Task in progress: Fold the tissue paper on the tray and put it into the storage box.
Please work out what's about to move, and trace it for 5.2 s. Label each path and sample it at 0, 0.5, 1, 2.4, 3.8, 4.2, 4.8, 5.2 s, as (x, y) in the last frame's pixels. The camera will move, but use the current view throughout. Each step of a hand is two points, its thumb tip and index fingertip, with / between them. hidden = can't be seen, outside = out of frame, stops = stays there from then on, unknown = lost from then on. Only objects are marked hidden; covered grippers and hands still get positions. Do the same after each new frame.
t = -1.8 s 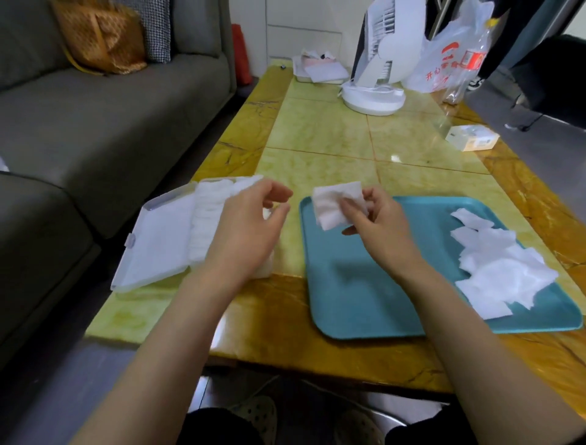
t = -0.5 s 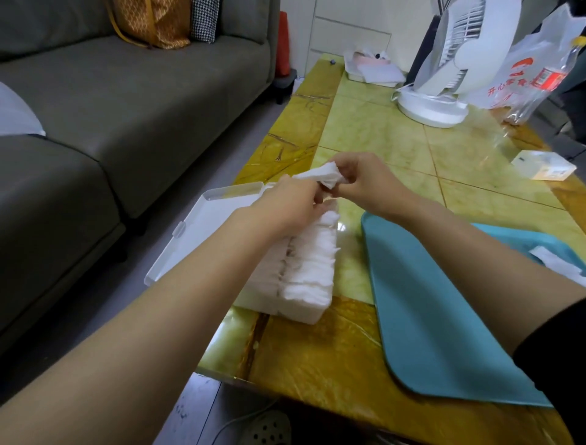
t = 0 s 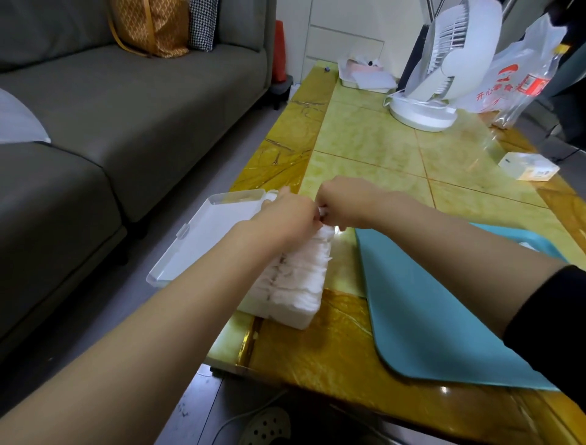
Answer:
stack of white tissue squares: hidden hidden hidden (475, 294) (455, 259) (437, 266) (418, 256) (433, 264)
white tissue square: hidden hidden hidden hidden (471, 303) (460, 295) (488, 269) (466, 275)
loose pile of white tissues: outside outside outside (540, 294) outside stops
left hand: (311, 216)/(312, 230) (309, 215)/(312, 215) (305, 216)/(314, 206) (467, 290)/(460, 284) (470, 261)/(469, 272) (443, 270)/(430, 269) (422, 260)/(404, 265) (448, 270)/(448, 277)
right hand: (328, 213)/(336, 219) (318, 208)/(314, 209) (350, 230)/(331, 215) (484, 291)/(476, 275) (477, 262)/(475, 277) (452, 298)/(451, 277) (500, 252)/(479, 260) (470, 257)/(452, 256)

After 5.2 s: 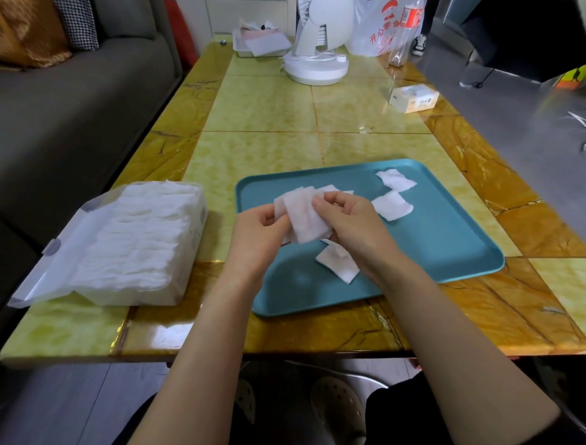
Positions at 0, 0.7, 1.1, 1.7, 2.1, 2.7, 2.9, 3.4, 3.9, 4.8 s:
stack of white tissue squares: (285, 213) (300, 213) (300, 214) (295, 213) (312, 220) (291, 217) (288, 217) (281, 217) (279, 215) (299, 215)
white tissue square: (338, 261) (338, 261) (339, 252) (314, 217) hidden hidden hidden hidden hidden hidden
white tissue square: hidden hidden hidden hidden hidden hidden (329, 219) (315, 223) (328, 193) (303, 207)
loose pile of white tissues: (334, 203) (334, 203) (334, 203) (334, 203) (334, 203) (334, 203) (323, 217) (318, 272) stops
left hand: (296, 214)/(302, 221) (305, 207)/(306, 221) (304, 208)/(298, 223) (317, 216)/(315, 228) (304, 209)/(319, 220) (290, 212)/(295, 218) (286, 213)/(291, 220) (279, 212)/(284, 219) (278, 211)/(283, 220) (285, 209)/(307, 222)
right hand: (313, 198)/(305, 201) (322, 198)/(323, 215) (328, 247)/(333, 243) (316, 201)/(316, 194) (314, 206)/(323, 202) (332, 227)/(336, 200) (319, 225)/(331, 214) (321, 216)/(326, 218) (337, 185)/(335, 196) (305, 207)/(311, 210)

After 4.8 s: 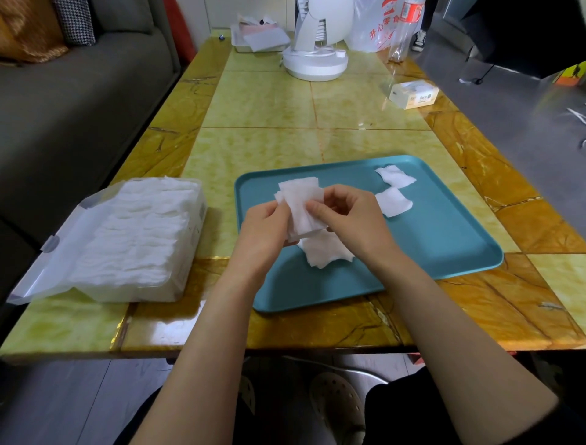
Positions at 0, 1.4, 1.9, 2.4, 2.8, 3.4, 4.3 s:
stack of white tissue squares: (299, 211) (277, 215) (277, 199) (277, 204) (277, 199) (298, 228) (300, 216)
white tissue square: hidden (312, 236) (316, 233) (310, 237) (314, 230) (335, 230) (317, 228)
left hand: (285, 205)/(307, 218) (270, 208)/(270, 224) (270, 196)/(263, 219) (269, 201)/(267, 219) (277, 195)/(276, 210) (291, 224)/(299, 231) (315, 207)/(302, 229)
right hand: (305, 203)/(310, 206) (312, 221)/(322, 205) (319, 230)/(333, 213) (309, 237)/(313, 234) (321, 213)/(321, 214) (340, 218)/(344, 213) (314, 209)/(312, 199)

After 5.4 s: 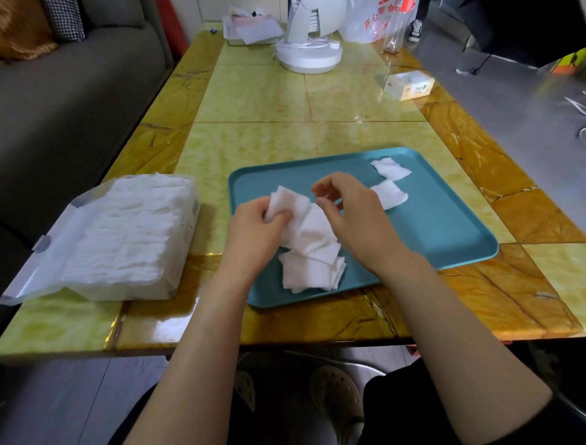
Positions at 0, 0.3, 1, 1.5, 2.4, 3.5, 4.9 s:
stack of white tissue squares: (287, 211) (273, 208) (268, 202) (285, 202) (289, 200) (274, 201) (278, 205)
white tissue square: (314, 232) (301, 236) (302, 231) (292, 198) (295, 198) hidden hidden
white tissue square: hidden hidden hidden (317, 246) (317, 246) (306, 222) hidden
left hand: (284, 208)/(282, 219) (267, 204)/(264, 215) (260, 197)/(258, 210) (283, 204)/(289, 205) (283, 189)/(301, 205) (271, 197)/(271, 208) (279, 201)/(277, 207)
right hand: (317, 195)/(311, 190) (289, 254)/(298, 223) (313, 224)/(309, 215) (296, 197)/(300, 204) (293, 201)/(299, 208) (305, 207)/(309, 205) (309, 240)/(330, 209)

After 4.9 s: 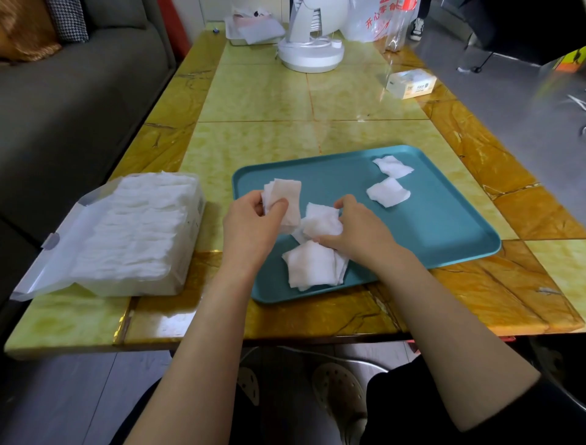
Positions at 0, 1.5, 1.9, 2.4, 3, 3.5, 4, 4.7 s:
stack of white tissue squares: (282, 202) (297, 199) (293, 207) (294, 204) (300, 199) (281, 190) (277, 195) (294, 198)
white tissue square: (320, 225) (317, 217) (326, 200) (311, 193) hidden hidden hidden hidden
white tissue square: hidden hidden (316, 232) (316, 232) (316, 232) (316, 232) (315, 220) (308, 213)
left hand: (283, 198)/(282, 204) (297, 199)/(305, 198) (297, 208)/(299, 213) (298, 190)/(299, 208) (305, 190)/(309, 198) (283, 187)/(292, 191) (277, 190)/(284, 195) (292, 187)/(300, 204)
right hand: (312, 237)/(333, 206) (313, 200)/(310, 210) (330, 180)/(332, 181) (313, 179)/(316, 182) (312, 180)/(313, 180) (304, 194)/(296, 193) (313, 230)/(315, 230) (298, 204)/(298, 205)

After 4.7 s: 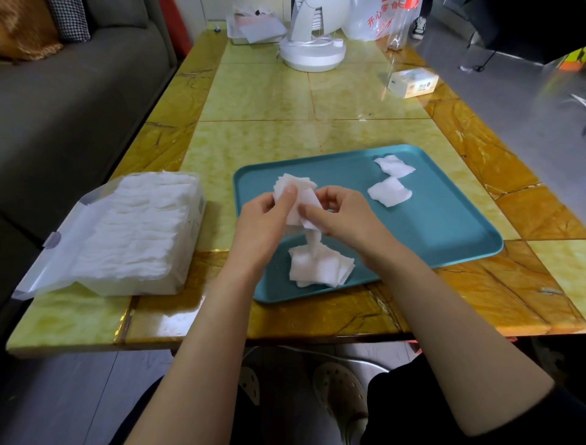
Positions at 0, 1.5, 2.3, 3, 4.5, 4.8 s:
stack of white tissue squares: (295, 197) (303, 196) (274, 195) (298, 208) (217, 149) (151, 134)
white tissue square: (316, 263) (316, 263) (299, 239) (304, 211) hidden hidden
left hand: (293, 186)/(301, 203) (299, 190)/(312, 198) (271, 196)/(272, 208) (296, 210)/(308, 206) (134, 156)/(142, 144) (149, 172)/(149, 171)
right hand: (299, 204)/(299, 205) (305, 192)/(315, 185) (292, 240)/(299, 223) (298, 207)/(306, 201) (210, 150)/(209, 143) (139, 137)/(157, 134)

